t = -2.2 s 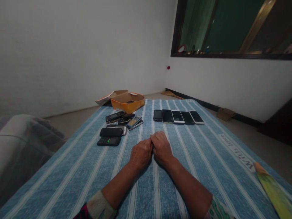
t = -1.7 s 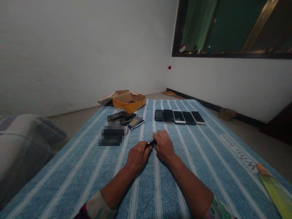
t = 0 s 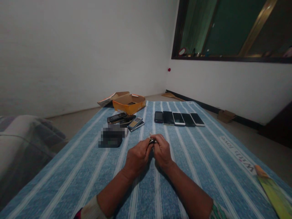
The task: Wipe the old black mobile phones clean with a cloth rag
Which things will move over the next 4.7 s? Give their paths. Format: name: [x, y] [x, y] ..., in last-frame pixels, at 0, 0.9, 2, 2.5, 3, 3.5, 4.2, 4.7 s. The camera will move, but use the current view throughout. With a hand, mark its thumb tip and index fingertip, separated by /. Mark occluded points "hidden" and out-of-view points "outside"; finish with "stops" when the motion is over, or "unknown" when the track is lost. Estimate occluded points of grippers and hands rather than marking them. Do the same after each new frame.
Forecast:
small white cloth rag: [151, 137] [151, 132] [154, 132] [149, 131] [149, 131] [153, 130] [156, 136] [151, 135]
left hand: [151, 145]/[152, 140] [151, 141]/[152, 138] [150, 142]/[149, 136] [149, 142]/[149, 137] [149, 144]/[150, 140] [148, 147]/[148, 146] [151, 148]/[149, 148] [150, 147]/[150, 144]
right hand: [156, 144]/[149, 140] [153, 140]/[147, 131] [159, 139]/[152, 129] [151, 140]/[146, 132] [149, 140]/[145, 135] [156, 138]/[149, 131] [161, 143]/[154, 134] [153, 142]/[147, 137]

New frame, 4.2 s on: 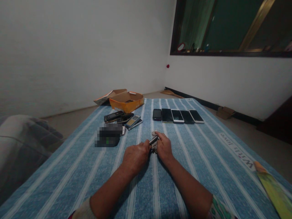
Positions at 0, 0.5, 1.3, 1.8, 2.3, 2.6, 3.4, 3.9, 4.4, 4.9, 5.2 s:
black mobile phone: [153, 141] [150, 143] [149, 145] [148, 146] [147, 146] [148, 145] [144, 147] [146, 147] [144, 149] stops
small white cloth rag: [154, 134] [149, 134] [151, 134] [149, 137] [148, 135] [143, 142] [140, 143] [145, 141] [149, 139] stops
left hand: [149, 147]/[147, 147] [148, 146]/[148, 143] [145, 150]/[146, 148] [144, 150]/[145, 149] [145, 151]/[147, 149] [144, 150]/[146, 147] [140, 152]/[145, 147] [138, 153]/[141, 155] [139, 156]/[142, 154] stops
right hand: [159, 141]/[152, 133] [151, 141]/[145, 136] [153, 142]/[146, 136] [154, 141]/[147, 137] [148, 139]/[146, 138] [146, 150]/[139, 147] [147, 152]/[137, 148] [144, 153]/[134, 149] [155, 146]/[144, 140] stops

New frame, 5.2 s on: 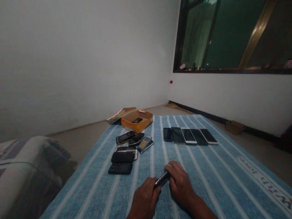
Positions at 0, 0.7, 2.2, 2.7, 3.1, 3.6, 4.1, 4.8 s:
small white cloth rag: [168, 166] [168, 166] [160, 173] [160, 177] [164, 169] [168, 165] [164, 171] [168, 165]
left hand: [157, 187]/[160, 185] [159, 187]/[161, 186] [159, 184]/[162, 181] [159, 185]/[162, 183] [160, 185]/[162, 181] [160, 186]/[162, 181] [158, 187]/[160, 187] [159, 183]/[161, 176]
right hand: [173, 176]/[163, 169] [174, 177]/[164, 168] [165, 183]/[155, 178] [165, 189]/[154, 182] [169, 181]/[158, 174] [173, 176]/[163, 169] [167, 182]/[158, 177] [173, 176]/[162, 167]

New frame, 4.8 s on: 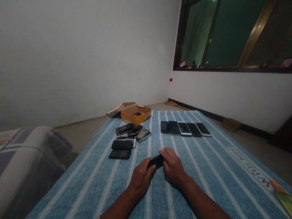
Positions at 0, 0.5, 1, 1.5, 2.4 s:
black mobile phone: [156, 161] [155, 170] [155, 176] [155, 178] [155, 185]
small white cloth rag: [162, 151] [160, 169] [160, 163] [154, 159] [153, 159]
left hand: [154, 165]/[156, 160] [149, 157]/[152, 159] [149, 160]/[152, 160] [151, 165]/[151, 154] [153, 172]/[152, 156]
right hand: [166, 161]/[157, 153] [163, 167]/[155, 163] [162, 164]/[157, 156] [157, 165]/[152, 165] [153, 166]/[150, 167]

